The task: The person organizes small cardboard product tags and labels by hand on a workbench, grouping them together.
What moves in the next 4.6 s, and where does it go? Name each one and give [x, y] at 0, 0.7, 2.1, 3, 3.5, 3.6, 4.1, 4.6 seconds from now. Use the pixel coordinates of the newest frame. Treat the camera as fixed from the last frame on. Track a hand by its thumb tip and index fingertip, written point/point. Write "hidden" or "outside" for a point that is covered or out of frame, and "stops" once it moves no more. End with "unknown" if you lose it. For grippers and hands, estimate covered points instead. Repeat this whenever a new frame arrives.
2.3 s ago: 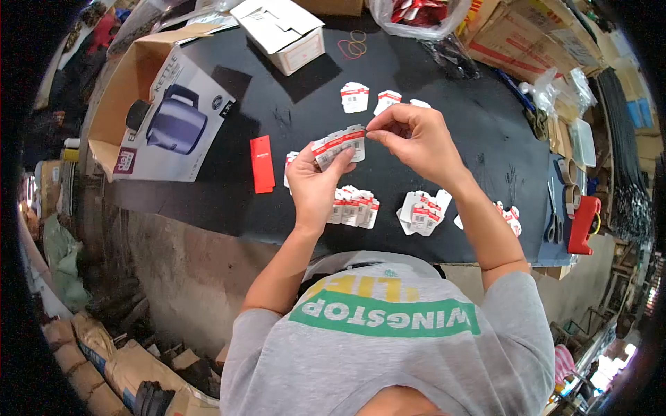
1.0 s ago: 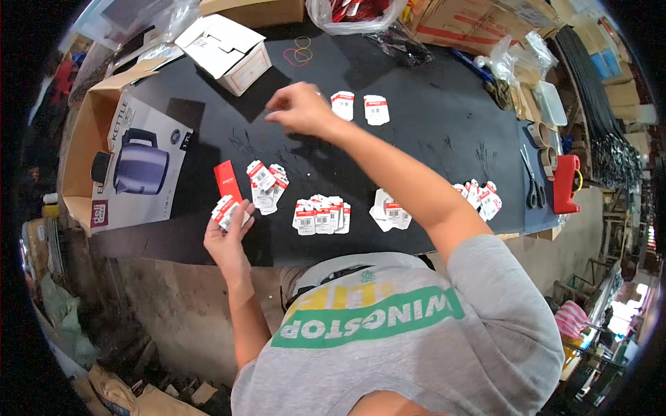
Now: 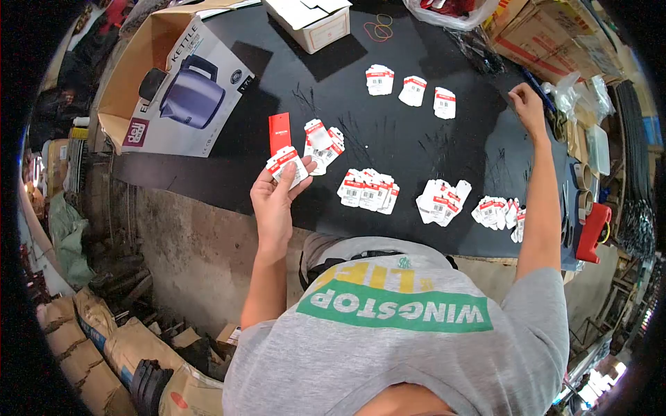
white barcode tags with red stripe: [286, 166] [334, 140] [279, 152] [317, 155] [371, 138] [375, 139] [367, 138] [318, 138]
left hand: [292, 163]/[296, 156] [345, 142]/[343, 135] [280, 152]/[279, 139] [319, 154]/[322, 135] [380, 140]/[373, 112] [383, 140]/[372, 107] [368, 147]/[344, 97] [326, 143]/[292, 96]
right hand: [511, 94]/[514, 94] [406, 108]/[401, 106] [282, 106]/[287, 110] [499, 98]/[505, 99] [424, 124]/[418, 114] [399, 133]/[396, 118] [377, 127]/[375, 120] [333, 128]/[331, 130]

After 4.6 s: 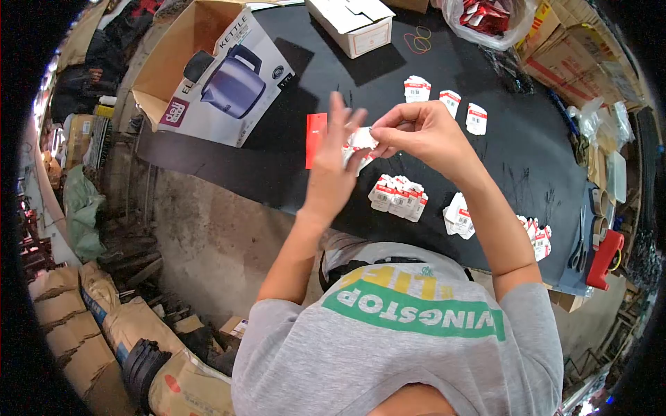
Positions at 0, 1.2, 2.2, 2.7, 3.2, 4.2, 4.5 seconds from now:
white barcode tags with red stripe: [362, 139] [522, 248] [566, 252] [540, 229] [539, 193] [470, 187] [356, 206]
stack of red cardboard tags: [315, 138] [294, 140] [518, 197] [518, 164] [523, 160] [369, 68] [285, 114]
left hand: [366, 146]/[340, 97] [292, 129]/[298, 115] [524, 201]/[520, 198] [526, 181]/[521, 167] [522, 159]/[521, 158] [380, 57]/[380, 47] [281, 99]/[288, 87]
right hand: [378, 132]/[375, 134] [533, 238]/[541, 236] [581, 239]/[585, 236] [562, 194]/[558, 191] [552, 181]/[551, 177] [500, 132]/[497, 129] [353, 135]/[353, 140]

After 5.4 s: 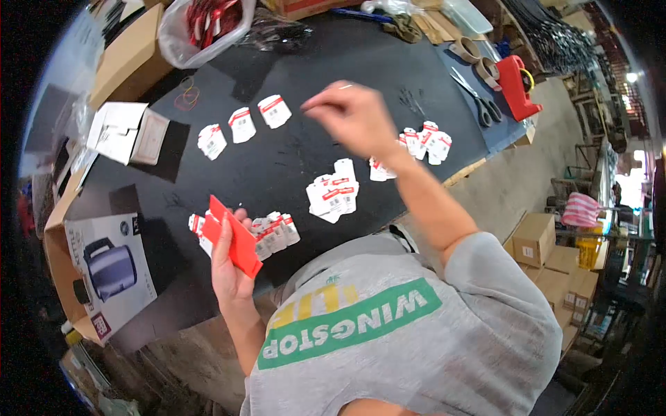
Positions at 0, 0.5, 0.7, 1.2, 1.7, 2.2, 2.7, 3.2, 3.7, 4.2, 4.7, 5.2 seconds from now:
stack of red cardboard tags: [233, 237] [355, 208] [381, 158] [388, 118] [396, 98] [413, 91] [428, 90] [451, 88] [451, 99] [441, 165] [427, 193] [400, 156]
white barcode tag with string: hidden hidden hidden [461, 141] [455, 130] [449, 116] [452, 105] [461, 99] [474, 104] [464, 118] hidden hidden
left hand: [221, 224]/[228, 212] [363, 195]/[364, 193] [394, 145]/[387, 146] [403, 112]/[397, 109] [407, 98]/[402, 97] [404, 96]/[409, 86] [414, 92]/[427, 80] [442, 88]/[457, 78] [466, 110]/[461, 105] [453, 147]/[451, 148] [437, 193]/[440, 197] [410, 152]/[413, 151]
right hand: [316, 112]/[313, 106] [429, 105]/[433, 109] [443, 104]/[441, 105] [463, 100]/[460, 100] [434, 103]/[435, 102] [438, 92]/[437, 82] [455, 90]/[445, 81] [492, 65]/[482, 61] [495, 58]/[488, 60] [455, 67]/[458, 69] [437, 106]/[445, 112] [438, 94]/[438, 101]

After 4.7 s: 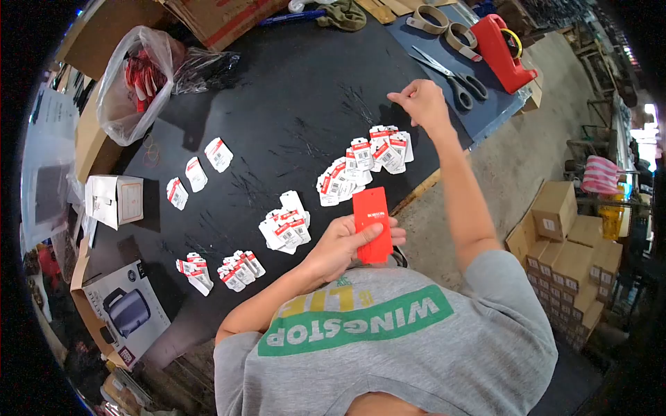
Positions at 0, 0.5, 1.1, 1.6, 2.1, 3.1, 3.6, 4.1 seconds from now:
stack of red cardboard tags: [371, 223] [326, 191] [318, 137] [349, 118] [426, 138] [311, 155] [320, 118] [334, 105]
white barcode tag with string: hidden hidden [359, 160] [343, 141] [427, 102] hidden hidden hidden
white barcode tag with string: hidden hidden hidden hidden hidden hidden [358, 142] [336, 137]
left hand: [380, 224]/[393, 222] [332, 188]/[347, 178] [332, 144]/[330, 134] [332, 118]/[343, 100] [439, 141]/[433, 134] [316, 148]/[325, 138] [331, 123]/[332, 115] [314, 108]/[326, 82]
right hand: [391, 103]/[404, 106] [388, 89]/[391, 95] [349, 125]/[337, 95] [383, 99]/[371, 97] [432, 46]/[430, 52] [365, 83]/[374, 87] [348, 105]/[342, 87] [358, 82]/[349, 85]

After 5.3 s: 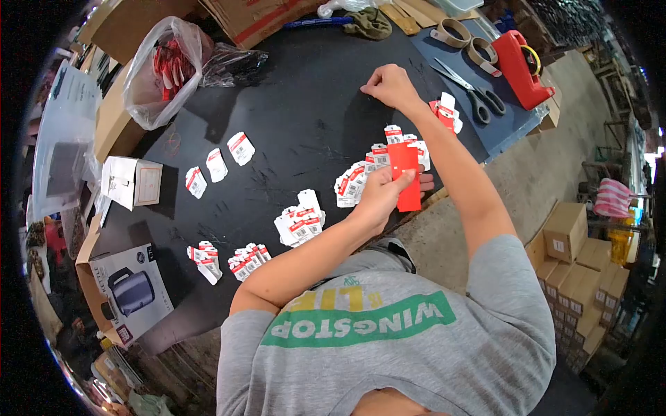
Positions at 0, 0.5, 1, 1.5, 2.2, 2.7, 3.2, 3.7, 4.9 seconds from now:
stack of red cardboard tags: [405, 176] [325, 137] [340, 110] [410, 98] [434, 170] [407, 176] [343, 122] [358, 113] [430, 182]
white barcode tag with string: hidden [386, 116] hidden hidden [448, 105] [449, 104] hidden hidden hidden
left hand: [413, 169]/[421, 168] [336, 133]/[341, 130] [355, 112]/[354, 104] [381, 86]/[404, 74] [442, 162]/[446, 161] [414, 171]/[423, 169] [354, 119]/[357, 114] [363, 115]/[364, 104] [434, 173]/[441, 175]
right hand: [360, 89]/[371, 87] [384, 63]/[382, 67] [369, 98]/[369, 86] [429, 75]/[420, 74] [435, 66]/[440, 69] [367, 91]/[376, 92] [377, 94]/[377, 94] [384, 105]/[378, 87] [419, 67]/[427, 59]

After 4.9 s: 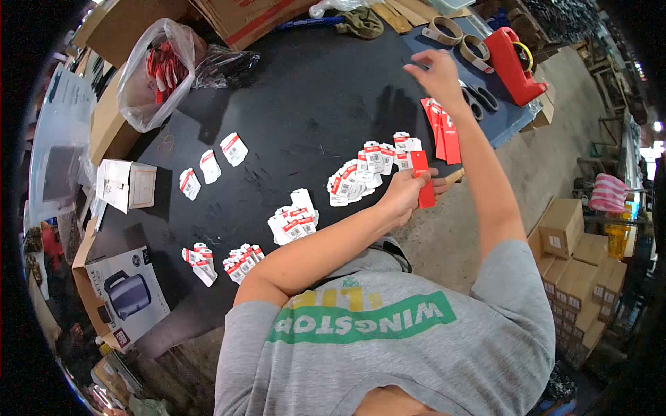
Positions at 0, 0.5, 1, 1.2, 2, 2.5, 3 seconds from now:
stack of red cardboard tags: [423, 179] [380, 182] [330, 133] [329, 115] [403, 82] [449, 139] [442, 149]
white barcode tag with string: hidden hidden [387, 143] [381, 132] [393, 121] [448, 104] hidden
left hand: [427, 170]/[434, 172] [387, 175]/[401, 174] [338, 129]/[347, 122] [341, 113]/[345, 106] [386, 93]/[396, 74] [456, 152]/[462, 152] [425, 198]/[439, 205]
right hand: [410, 65]/[418, 57] [358, 96]/[369, 97] [374, 80]/[375, 80] [370, 89]/[366, 85] [410, 65]/[403, 70] [437, 60]/[438, 66] [392, 102]/[398, 94]

